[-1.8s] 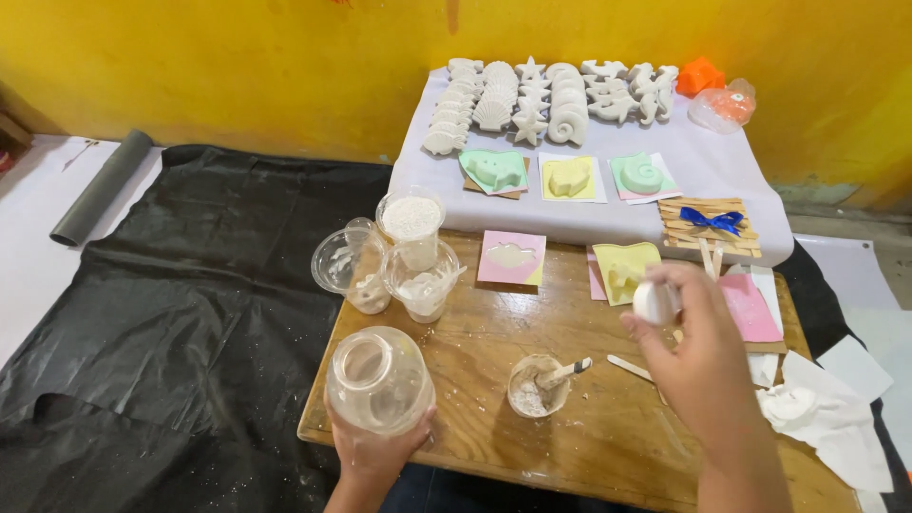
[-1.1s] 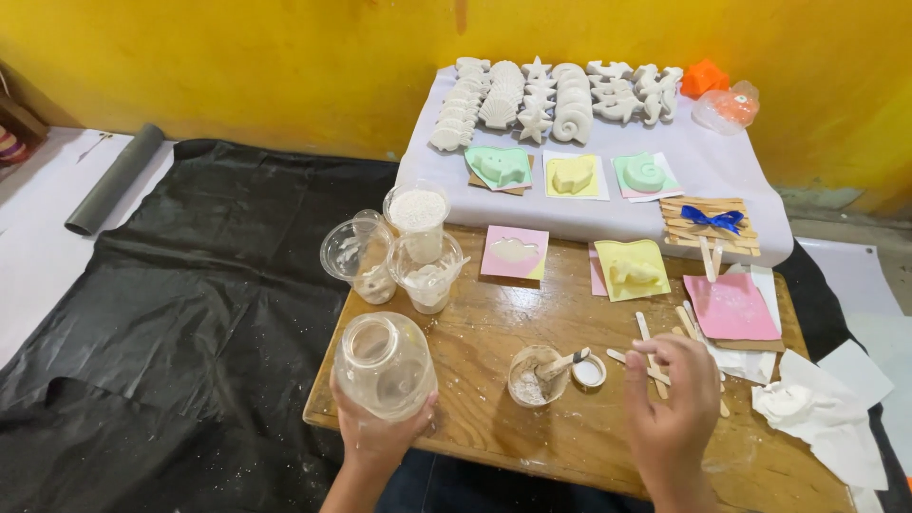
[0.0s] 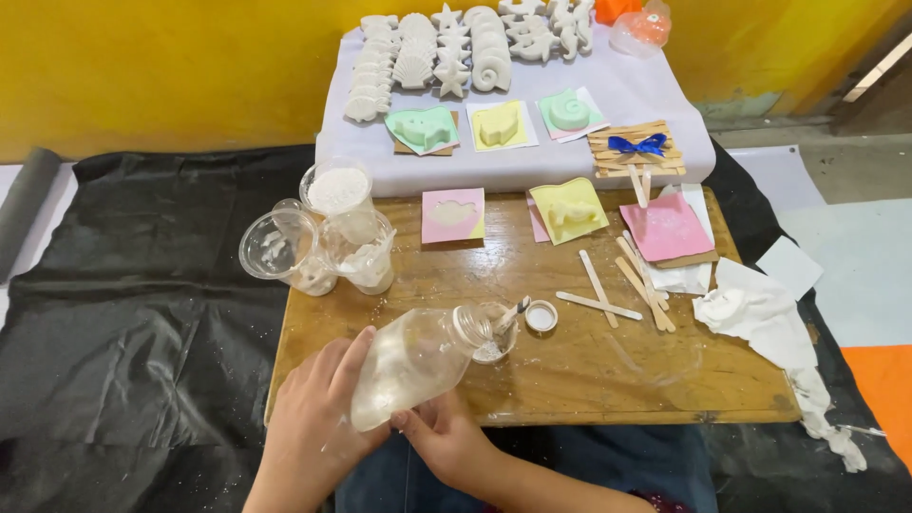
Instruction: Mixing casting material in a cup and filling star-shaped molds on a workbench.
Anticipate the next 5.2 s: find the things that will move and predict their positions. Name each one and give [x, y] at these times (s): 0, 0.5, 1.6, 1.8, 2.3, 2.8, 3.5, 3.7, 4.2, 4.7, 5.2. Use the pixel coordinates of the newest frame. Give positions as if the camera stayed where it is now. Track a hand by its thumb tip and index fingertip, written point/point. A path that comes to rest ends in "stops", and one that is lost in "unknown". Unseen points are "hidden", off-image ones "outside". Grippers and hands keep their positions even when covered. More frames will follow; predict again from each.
clear plastic water bottle: [413, 362] [415, 372] [412, 377] [412, 376] [411, 377] [411, 376] [265, 318] [265, 314] [297, 315] [294, 333] [281, 338]
white bottle cap: [540, 316] [540, 316] [540, 316] [540, 316] [540, 316] [540, 316] [540, 316] [538, 321] [433, 253] [233, 287] [234, 284]
left hand: [400, 416]/[370, 334] [369, 435]/[380, 338] [357, 432]/[384, 342] [360, 432]/[383, 341] [362, 436]/[383, 342] [369, 437]/[384, 341] [335, 344]/[220, 317] [330, 331]/[221, 329] [356, 343]/[245, 327] [356, 337]/[246, 321] [351, 334]/[241, 331]
right hand: [397, 411]/[396, 364] [398, 417]/[393, 382] [404, 416]/[393, 383] [403, 418]/[394, 384] [404, 420]/[397, 383] [405, 418]/[398, 381] [538, 341]/[551, 296] [530, 344]/[534, 306] [415, 276]/[409, 236] [227, 315]/[209, 273] [236, 308]/[263, 291]

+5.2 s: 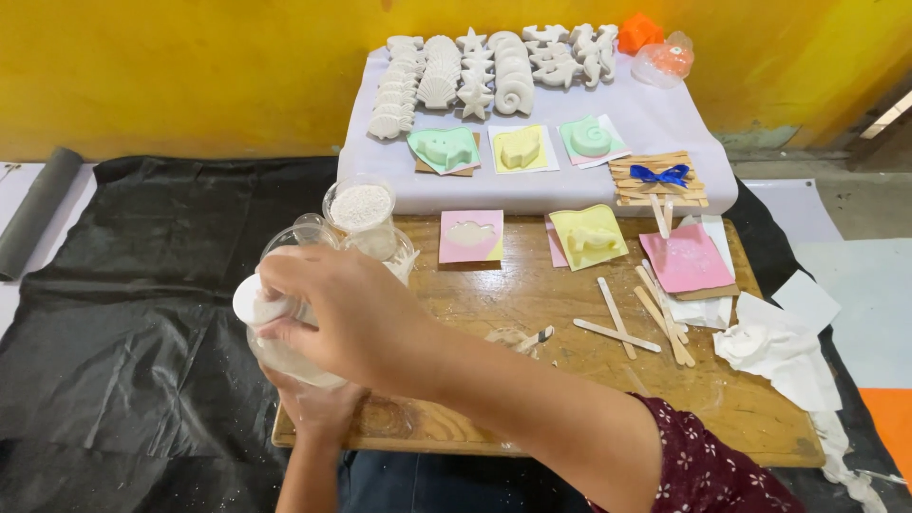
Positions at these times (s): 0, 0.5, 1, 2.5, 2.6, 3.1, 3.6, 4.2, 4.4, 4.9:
clear plastic water bottle: [296, 353] [309, 336] stops
small mixing cup: [510, 341] [510, 341] [503, 361] stops
wooden stirring stick: [533, 341] [526, 344] [517, 348] [501, 366] [493, 362] [514, 349] [507, 342] [509, 343] [504, 375] [504, 375]
left hand: [369, 354]/[260, 347] [365, 396]/[278, 417] [524, 391]/[485, 324] [514, 389]/[494, 343] [513, 392]/[491, 337] [518, 397]/[493, 338] [519, 391]/[494, 338] [521, 394]/[493, 336] [510, 397]/[494, 337] [519, 400]/[496, 340]
right hand: [265, 328]/[295, 312] [378, 289]/[401, 261] [555, 334]/[549, 353] [544, 347]/[518, 367] [528, 343]/[509, 355] [560, 357]/[524, 372] [554, 351]/[540, 358] [552, 354]/[534, 357] [548, 358]/[528, 378] [548, 367]/[525, 383]

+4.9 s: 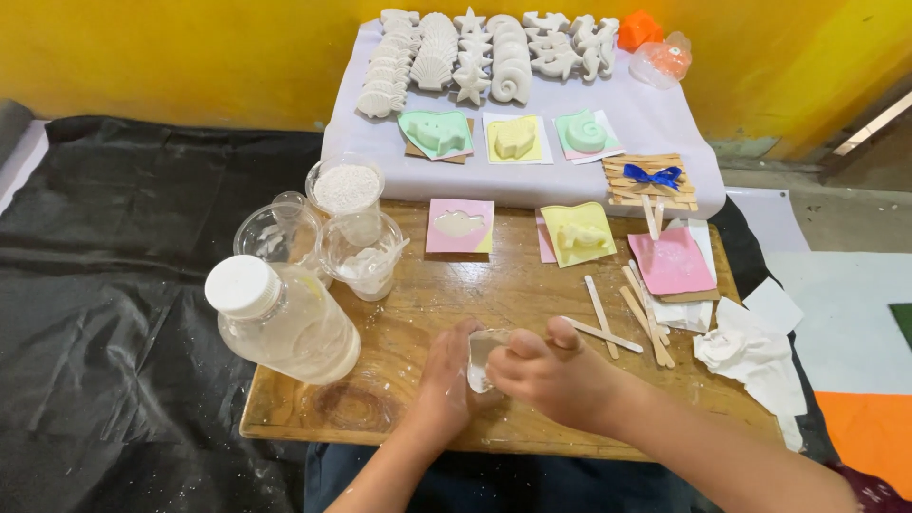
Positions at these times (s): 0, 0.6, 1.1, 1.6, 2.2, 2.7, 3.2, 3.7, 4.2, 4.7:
wooden stirring stick: [490, 370] [485, 348] [492, 335] [498, 347] [481, 345] [482, 345] [482, 345] [485, 339] stops
right hand: [536, 365]/[512, 380] [531, 350]/[515, 371] [530, 357]/[510, 372] [545, 353]/[518, 375] [519, 340]/[516, 362] [521, 345]/[515, 364] [513, 344]/[511, 361] [526, 343]/[515, 356] [528, 344]/[518, 357] [542, 338]/[528, 358]

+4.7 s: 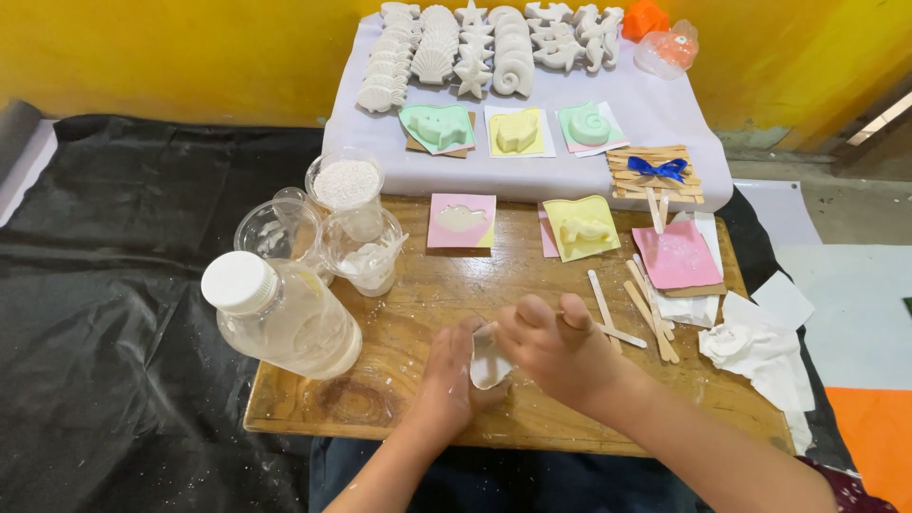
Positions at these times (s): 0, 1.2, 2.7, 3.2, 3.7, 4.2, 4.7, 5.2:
wooden stirring stick: [489, 331] [491, 356] [482, 340] [487, 334] [503, 351] [499, 335] [502, 336] [505, 342]
right hand: [543, 334]/[528, 354] [552, 347]/[519, 371] [518, 343]/[507, 361] [516, 331]/[514, 354] [545, 337]/[535, 358] [554, 349]/[532, 362] [552, 345]/[536, 362] [564, 354]/[535, 365]

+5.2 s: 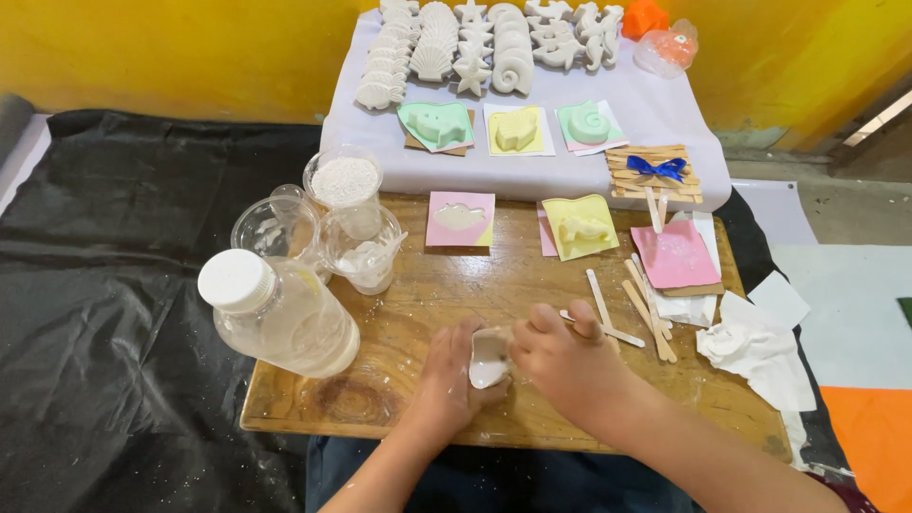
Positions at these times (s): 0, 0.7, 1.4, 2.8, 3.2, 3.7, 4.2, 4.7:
wooden stirring stick: [504, 341] [484, 345] [508, 335] [505, 359] [497, 348] [488, 355] [511, 349] [522, 347]
right hand: [563, 353]/[534, 364] [534, 338]/[511, 361] [561, 346]/[543, 363] [550, 340]/[539, 362] [547, 338]/[515, 356] [527, 342]/[508, 365] [567, 354]/[539, 375] [534, 354]/[515, 316]

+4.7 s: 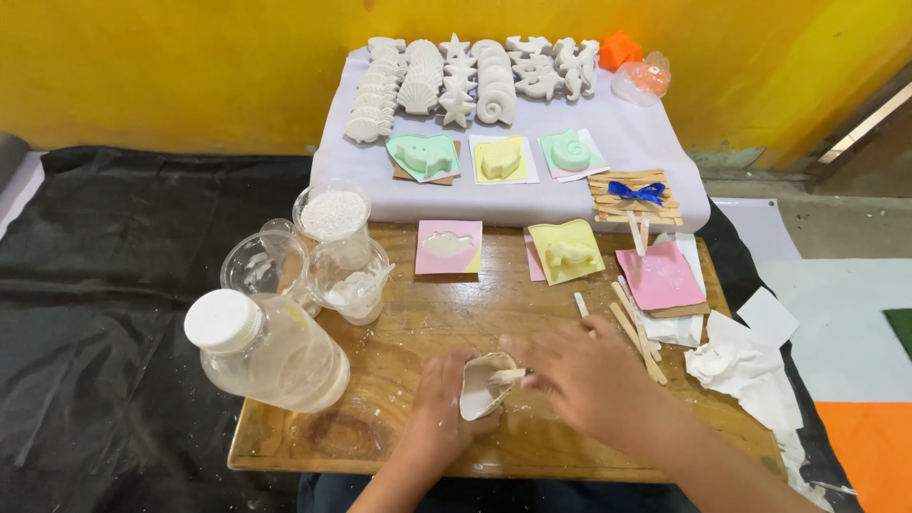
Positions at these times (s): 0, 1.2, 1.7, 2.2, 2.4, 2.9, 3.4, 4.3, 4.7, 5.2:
small mixing cup: [484, 386] [485, 385] [486, 390] [483, 386] [489, 381] [486, 350] [480, 325] [478, 323] [472, 338] [475, 354]
wooden stirring stick: [510, 375] [517, 375] [498, 385] [505, 394] [496, 391] [499, 359] [496, 331] [484, 307] [484, 316] [486, 341]
yellow seahorse mold: [567, 251] [514, 316] stops
left hand: [498, 419]/[478, 363] [496, 410]/[481, 361] [509, 409]/[484, 367] [496, 405]/[475, 362] [502, 403]/[501, 382] [497, 383]/[490, 331] [489, 359]/[484, 317] [490, 355]/[482, 305] [490, 353]/[472, 304] [494, 361]/[484, 322]
right hand: [522, 382]/[502, 345] [553, 348]/[533, 317] [500, 426]/[500, 391] [537, 385]/[530, 385] [542, 373]/[509, 385] [537, 332]/[526, 357] [551, 306]/[516, 331] [541, 292]/[509, 310] [533, 310]/[519, 327] [529, 331]/[515, 348]

